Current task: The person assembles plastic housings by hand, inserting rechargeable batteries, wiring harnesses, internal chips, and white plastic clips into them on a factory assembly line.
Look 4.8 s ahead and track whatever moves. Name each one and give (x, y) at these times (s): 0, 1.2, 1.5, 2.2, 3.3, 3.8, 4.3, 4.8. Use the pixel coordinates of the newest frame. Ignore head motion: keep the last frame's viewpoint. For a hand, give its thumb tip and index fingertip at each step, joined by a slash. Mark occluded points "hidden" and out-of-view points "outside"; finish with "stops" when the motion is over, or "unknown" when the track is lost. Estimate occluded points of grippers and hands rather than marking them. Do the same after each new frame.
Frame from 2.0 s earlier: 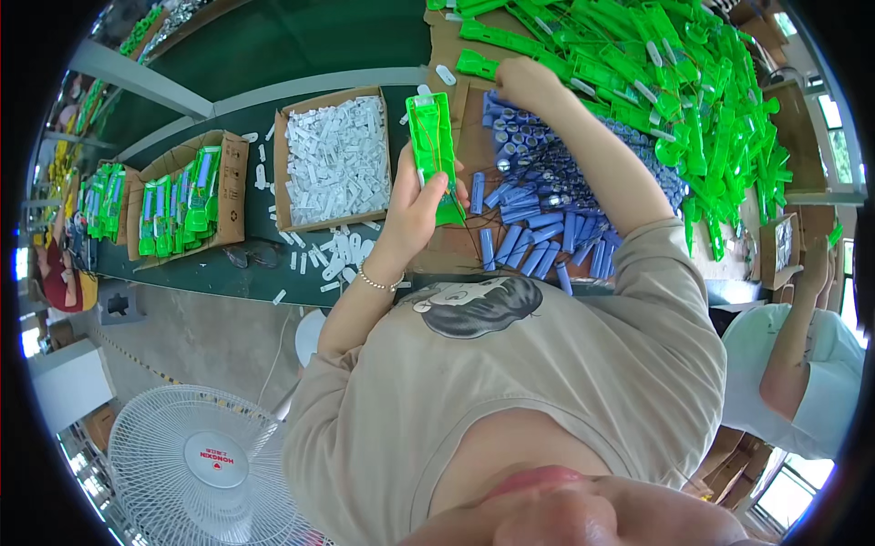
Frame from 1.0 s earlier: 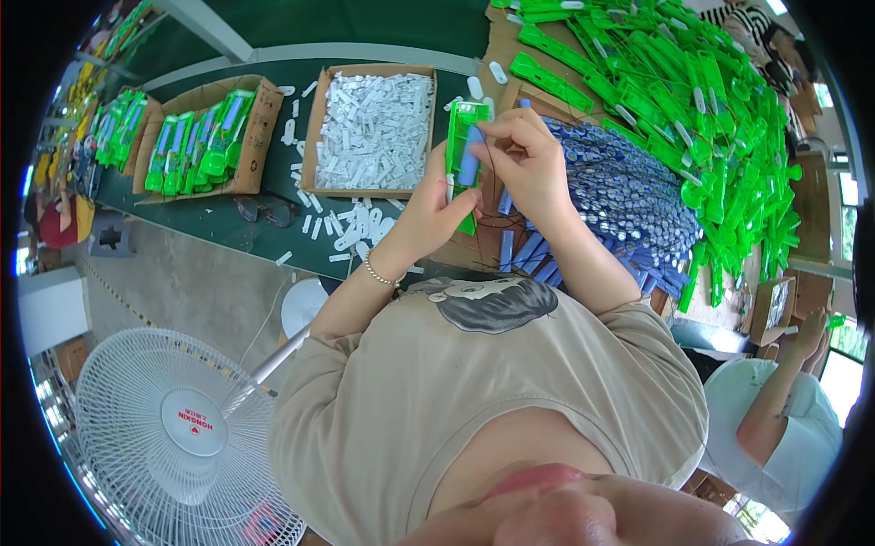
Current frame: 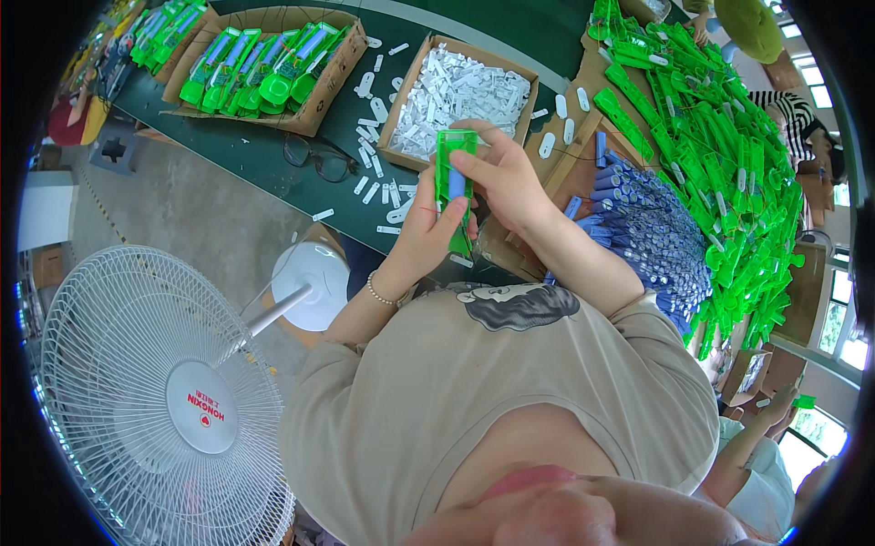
green plastic housing: (455, 186) (451, 133) (480, 140) (524, 175) (193, 4) (201, 59) (217, 41) (217, 41)
blue cylindrical battery: (457, 180) (452, 128) (486, 149) (535, 173) (195, 21) (202, 65) hidden hidden
small white plastic clip: hidden (510, 152) (521, 156) (556, 142) hidden hidden hidden hidden
left hand: (463, 199)/(462, 167) (500, 158)/(477, 121) (522, 170)/(496, 133) (534, 196)/(536, 165) (210, 41)/(190, 24) (195, 83)/(194, 73) (190, 59)/(169, 46) (545, 136)/(594, 85)
right hand: (456, 157)/(449, 131) (523, 156)/(512, 146) (525, 167)/(524, 156) (570, 151)/(569, 141) (645, 167)/(642, 149) (675, 190)/(671, 182) (708, 176)/(711, 170) (626, 108)/(630, 86)

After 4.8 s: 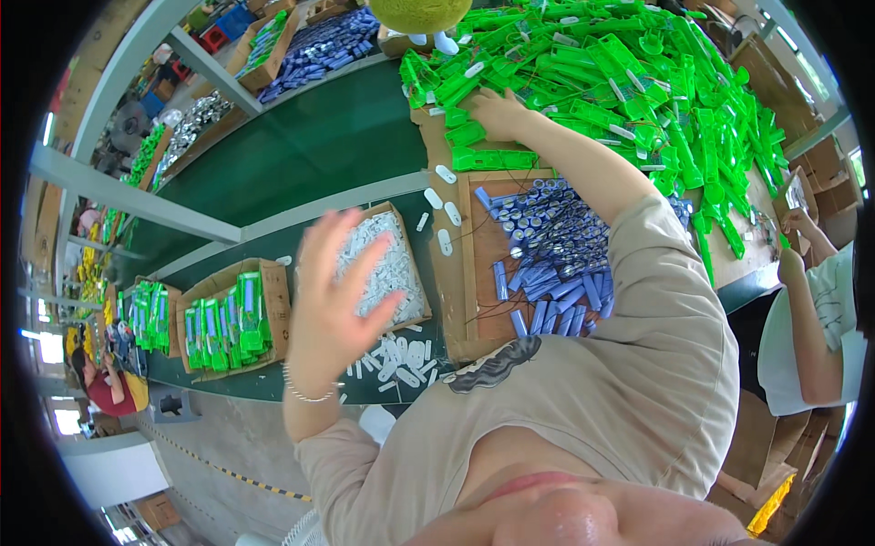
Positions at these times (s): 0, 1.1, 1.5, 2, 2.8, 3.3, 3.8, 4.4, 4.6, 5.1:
green plastic housing: (472, 104) (354, 242) (452, 263) (472, 271) (489, 314) (462, 271) (440, 269) (431, 273) (418, 282) (450, 261)
blue cylindrical battery: hidden (482, 207) (482, 207) (482, 207) (482, 207) (482, 207) (482, 207) (471, 181) (468, 174) (475, 264)
left hand: (387, 292)/(372, 236) (382, 274)/(355, 240) (451, 290)/(455, 251) (468, 293)/(478, 259) (488, 308)/(471, 270) (481, 295)/(459, 258) (453, 288)/(438, 259) (445, 291)/(436, 262) (433, 296)/(421, 267) (462, 280)/(452, 247)
right hand: (488, 137)/(475, 115) (493, 294)/(467, 278) (484, 256)/(488, 276) (478, 240)/(489, 242) (489, 284)/(467, 262) (476, 268)/(471, 244) (470, 307)/(474, 301) (478, 189)/(480, 179) (475, 189)/(476, 176) (485, 273)/(470, 256)

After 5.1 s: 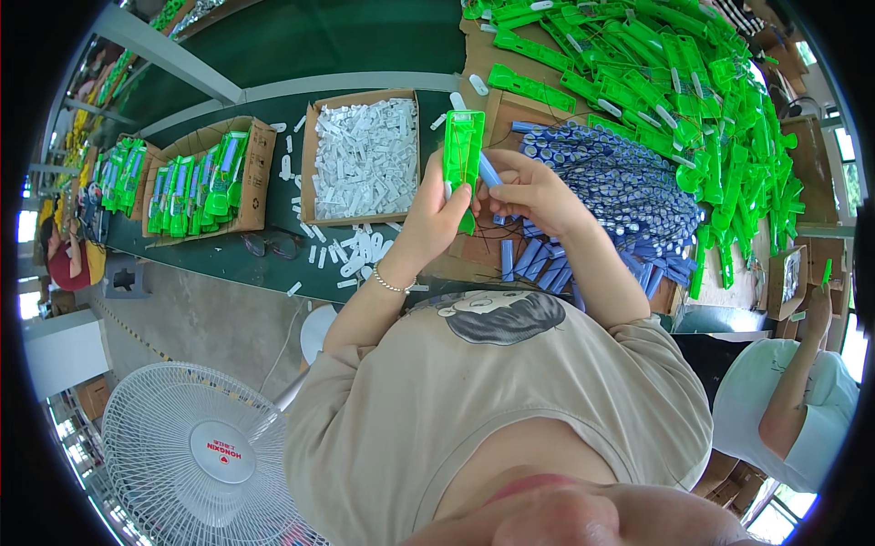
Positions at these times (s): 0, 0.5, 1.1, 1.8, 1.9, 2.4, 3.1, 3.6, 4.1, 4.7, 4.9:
green plastic housing: (462, 164) (458, 169) (465, 163) (464, 196) (465, 200) (506, 189) (485, 163) (475, 180) (475, 213) (286, 110) (152, 134)
blue cylindrical battery: (489, 175) (524, 156) (485, 163) (462, 190) (463, 189) (510, 175) (477, 162) (468, 177) (467, 196) (279, 101) (147, 129)
small white plastic clip: hidden hidden hidden hidden hidden hidden (454, 138) (466, 135) (463, 149) (299, 54) hidden
left hand: (469, 188)/(470, 151) (468, 201)/(461, 153) (470, 203)/(463, 155) (471, 216)/(470, 180) (471, 217)/(471, 190) (333, 117)/(337, 111) (448, 153)/(435, 148) (460, 148)/(441, 145) (455, 164)/(453, 152) (293, 143)/(267, 121) (167, 146)/(152, 144)
right hand: (495, 188)/(482, 168) (512, 171)/(510, 150) (472, 182)/(493, 145) (458, 193)/(471, 143) (462, 200)/(457, 168) (509, 166)/(504, 148) (466, 176)/(487, 129) (461, 188)/(471, 140) (465, 192)/(468, 150) (471, 126)/(491, 85) (554, 119)/(564, 90)

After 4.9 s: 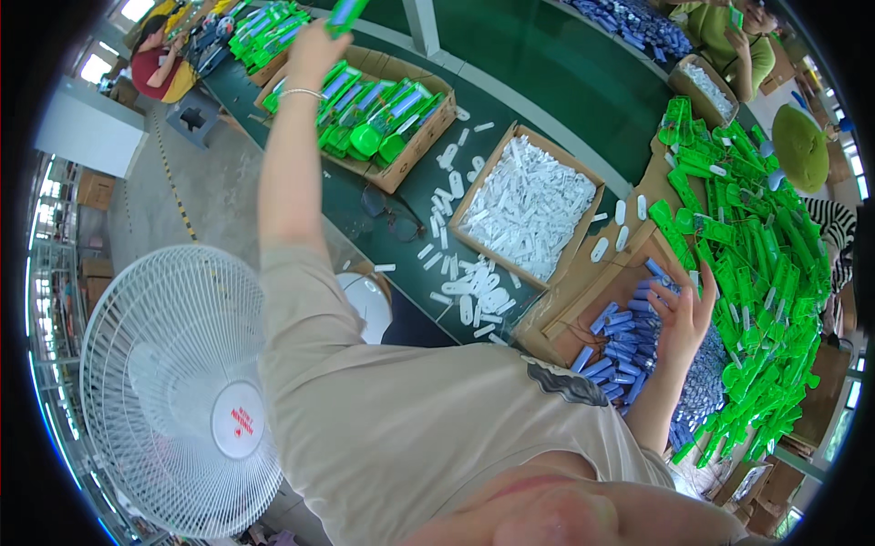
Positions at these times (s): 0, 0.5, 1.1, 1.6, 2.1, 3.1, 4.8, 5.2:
green plastic housing: (342, 19) (314, 72) hidden hidden hidden hidden hidden hidden
blue cylindrical battery: (344, 11) (315, 69) hidden hidden hidden hidden hidden hidden
green plastic housing: hidden hidden (699, 225) (712, 228) (668, 203) (632, 282) (614, 262) (598, 262)
left hand: (349, 42)/(334, 28) (307, 85)/(300, 75) (490, 88)/(510, 42) (658, 260)/(679, 198) (656, 248)/(671, 214) (612, 320)/(627, 285) (602, 287)/(617, 255) (593, 282)/(604, 260)
right hand: (691, 288)/(705, 266) (724, 329)/(738, 318) (719, 238)/(715, 216) (703, 257)/(701, 238) (598, 326)/(595, 272) (674, 295)/(672, 279) (597, 308)/(601, 307) (665, 275)/(666, 261)

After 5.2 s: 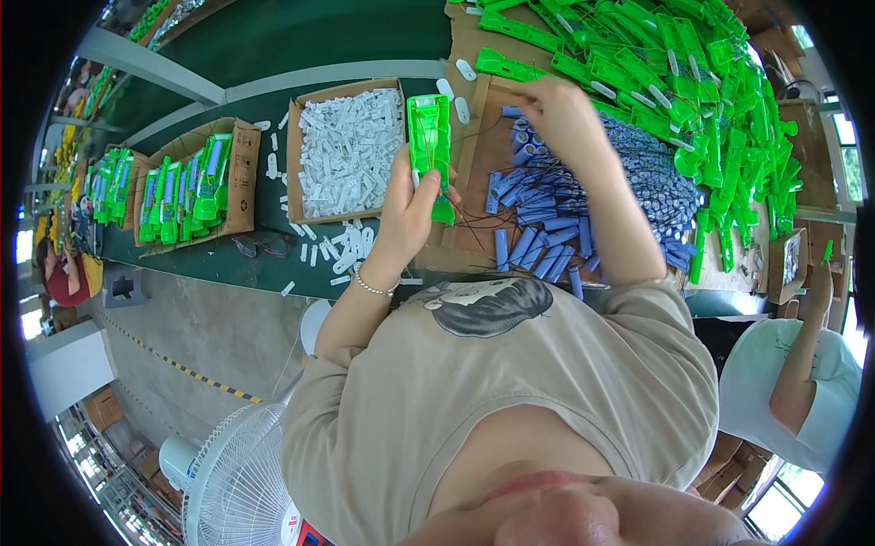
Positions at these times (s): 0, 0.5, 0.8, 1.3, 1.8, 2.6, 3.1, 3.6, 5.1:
green plastic housing: (431, 153) (438, 162) (446, 158) (448, 160) (445, 168) (484, 171) (478, 172) (467, 164) (458, 208)
blue cylindrical battery: (514, 112) (515, 112) (479, 158) (458, 160) (444, 161) (487, 159) (478, 166) (462, 160) (451, 191)
small white plastic clip: hidden hidden hidden hidden hidden hidden hidden (418, 133) (447, 145)
left hand: (438, 173)/(439, 146) (442, 180)/(444, 149) (456, 191)/(446, 145) (462, 192)/(452, 147) (458, 185)/(453, 156) (352, 134)/(351, 126) (345, 120)/(340, 115) (410, 144)/(408, 132) (452, 144)/(447, 134)
right hand: (523, 112)/(516, 99) (535, 120)/(519, 104) (488, 147)/(485, 119) (458, 152)/(470, 133) (446, 146)/(455, 110) (491, 137)/(484, 114) (481, 147)/(477, 117) (458, 163)/(465, 120) (450, 174)/(463, 121)

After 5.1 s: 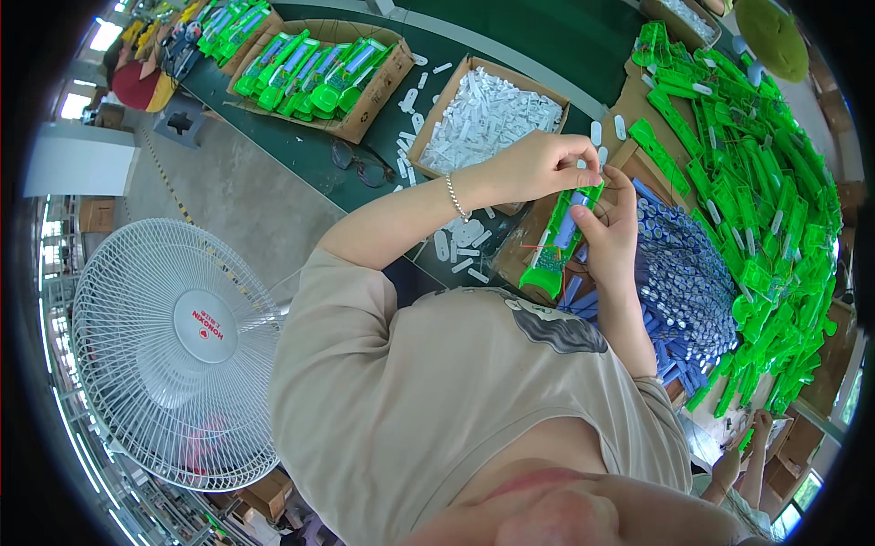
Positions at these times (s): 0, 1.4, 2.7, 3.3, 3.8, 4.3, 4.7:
green plastic housing: (562, 238) (573, 180) hidden hidden hidden hidden hidden
blue cylindrical battery: (570, 221) (583, 175) hidden hidden hidden hidden hidden
small white plastic clip: (588, 182) (627, 160) hidden hidden hidden hidden hidden
green plastic housing: hidden hidden (707, 125) (641, 137) (621, 155) (597, 121) (610, 193)
left hand: (594, 184)/(592, 172) (536, 207)/(536, 158) (510, 218)/(531, 187) (638, 190)/(647, 140) (605, 167)/(629, 154) (587, 161)/(595, 117) (588, 212)/(612, 188)
right hand: (575, 206)/(606, 170) (607, 174)/(629, 156) (707, 146)/(719, 147) (629, 209)/(665, 182) (584, 260)/(583, 203) (633, 265)/(634, 214) (649, 236)/(631, 251)

